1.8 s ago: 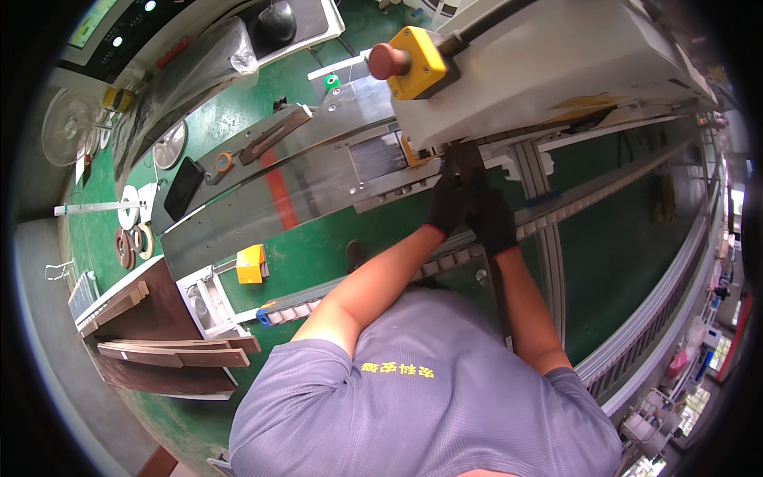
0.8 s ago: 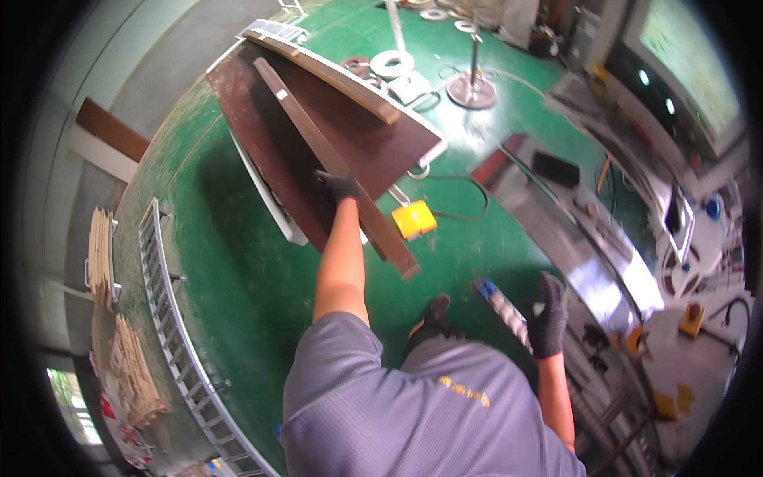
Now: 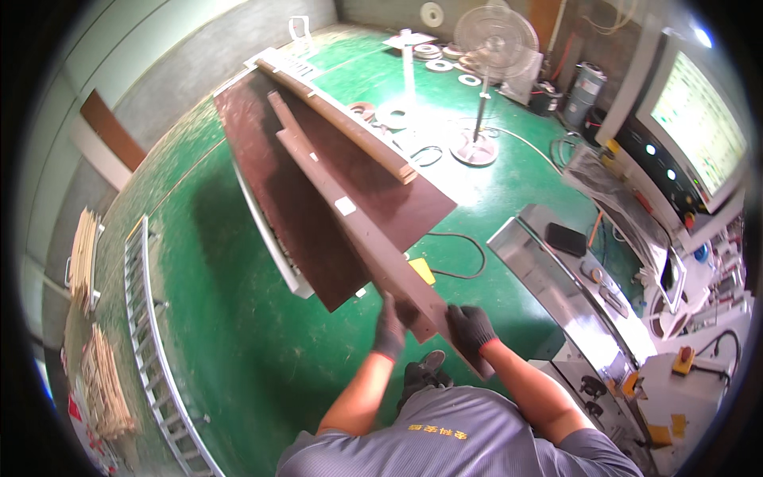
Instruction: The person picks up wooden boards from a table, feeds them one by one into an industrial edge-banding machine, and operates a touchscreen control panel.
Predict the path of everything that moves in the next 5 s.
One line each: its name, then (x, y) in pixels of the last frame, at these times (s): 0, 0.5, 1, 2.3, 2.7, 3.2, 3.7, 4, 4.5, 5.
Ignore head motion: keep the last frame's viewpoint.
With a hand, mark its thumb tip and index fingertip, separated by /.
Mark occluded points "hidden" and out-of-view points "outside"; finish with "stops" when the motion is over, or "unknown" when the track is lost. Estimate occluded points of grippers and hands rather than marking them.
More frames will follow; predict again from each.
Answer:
long narrow brown board: (376, 244) (518, 327) (549, 432) (575, 430) (578, 450) (594, 465) hidden hidden hidden hidden
long narrow brown board: (298, 135) (298, 135) (298, 135) (298, 135) (298, 135) (298, 135) (342, 231) (361, 235) (442, 268) (571, 314)
left hand: (390, 292)/(409, 292) (480, 251)/(487, 255) (568, 397)/(566, 389) (588, 410)/(599, 381) (596, 428)/(599, 417) (613, 379)/(620, 359) (379, 268)/(364, 269) (400, 287)/(390, 289) (421, 255)/(437, 254) (487, 250)/(498, 250)
right hand: (450, 311)/(455, 319) (558, 460)/(557, 461) outside (566, 418)/(585, 410) (578, 434)/(601, 423) (601, 451)/(619, 448) (499, 348)/(511, 321) (430, 325)/(438, 308) (501, 356)/(506, 359) (581, 456)/(581, 456)

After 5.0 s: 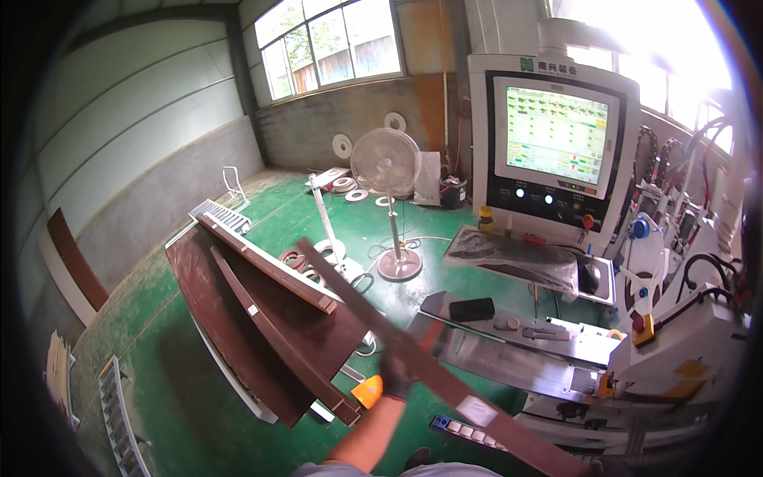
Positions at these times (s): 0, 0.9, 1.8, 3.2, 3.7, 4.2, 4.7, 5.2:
long narrow brown board: (417, 358) (540, 476) (567, 432) (591, 435) (602, 442) (624, 465) hidden hidden
long narrow brown board: (274, 340) (274, 340) (274, 340) (274, 340) (274, 340) (274, 340) (287, 345) (302, 356)
left hand: (395, 343)/(407, 340) (546, 413)/(539, 416) (565, 422)/(564, 397) (583, 427)/(581, 400) (595, 433)/(595, 408) (626, 436)/(630, 420) (359, 375)/(322, 367) (361, 411)/(358, 416)
right hand: (589, 464)/(594, 463) outside (551, 436)/(574, 413) (568, 445)/(586, 426) (582, 449)/(601, 427) (621, 439)/(640, 415) (531, 426)/(542, 400) (375, 407)/(383, 390)

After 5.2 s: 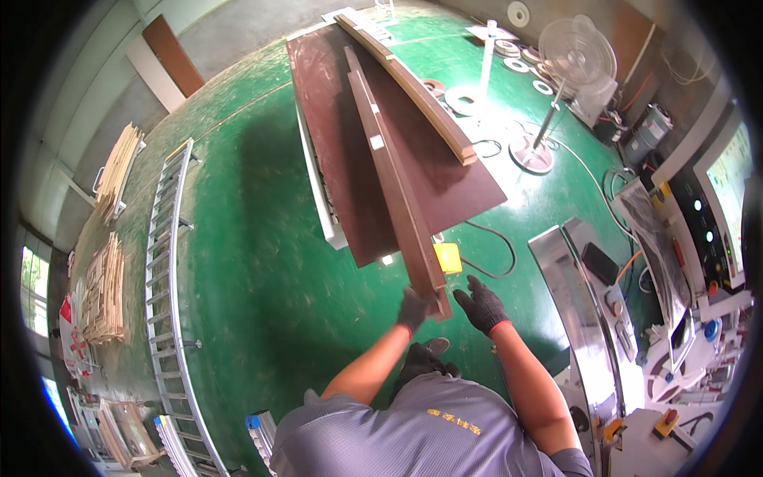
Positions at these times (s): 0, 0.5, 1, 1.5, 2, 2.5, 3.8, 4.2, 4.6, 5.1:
long narrow brown board: (399, 197) (421, 246) (556, 357) (555, 442) (560, 448) (572, 446) outside outside outside outside
left hand: (431, 289)/(422, 289) (402, 234)/(433, 234) (555, 323)/(557, 321) (562, 407)/(554, 404) (562, 423)/(578, 397) (564, 424)/(584, 397) (571, 465)/(581, 455) (595, 420)/(609, 403) (420, 253)/(387, 243) (466, 299)/(472, 316)
right hand: (452, 296)/(467, 280) (500, 348)/(507, 351) (561, 452)/(561, 447) outside (502, 459)/(519, 469) (551, 423)/(580, 422) (561, 463)/(586, 460) outside (555, 395)/(579, 382) (475, 295)/(479, 288)

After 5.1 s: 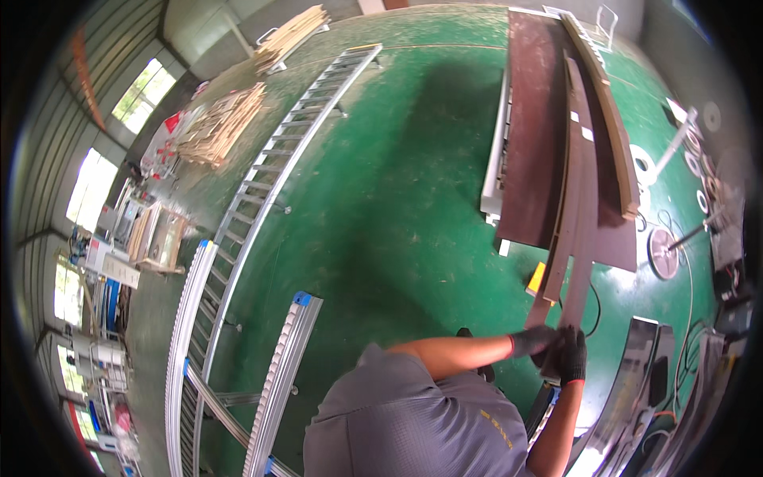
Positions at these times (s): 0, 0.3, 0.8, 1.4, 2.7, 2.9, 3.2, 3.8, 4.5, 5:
long narrow brown board: (585, 197) (598, 257) (600, 363) outside outside outside outside outside outside outside
left hand: (563, 329)/(555, 346) (582, 295)/(586, 315) (578, 372)/(578, 375) (669, 370)/(667, 378) outside outside outside outside outside outside
right hand: (570, 331)/(575, 328) (552, 412)/(550, 417) outside outside outside outside outside outside outside outside

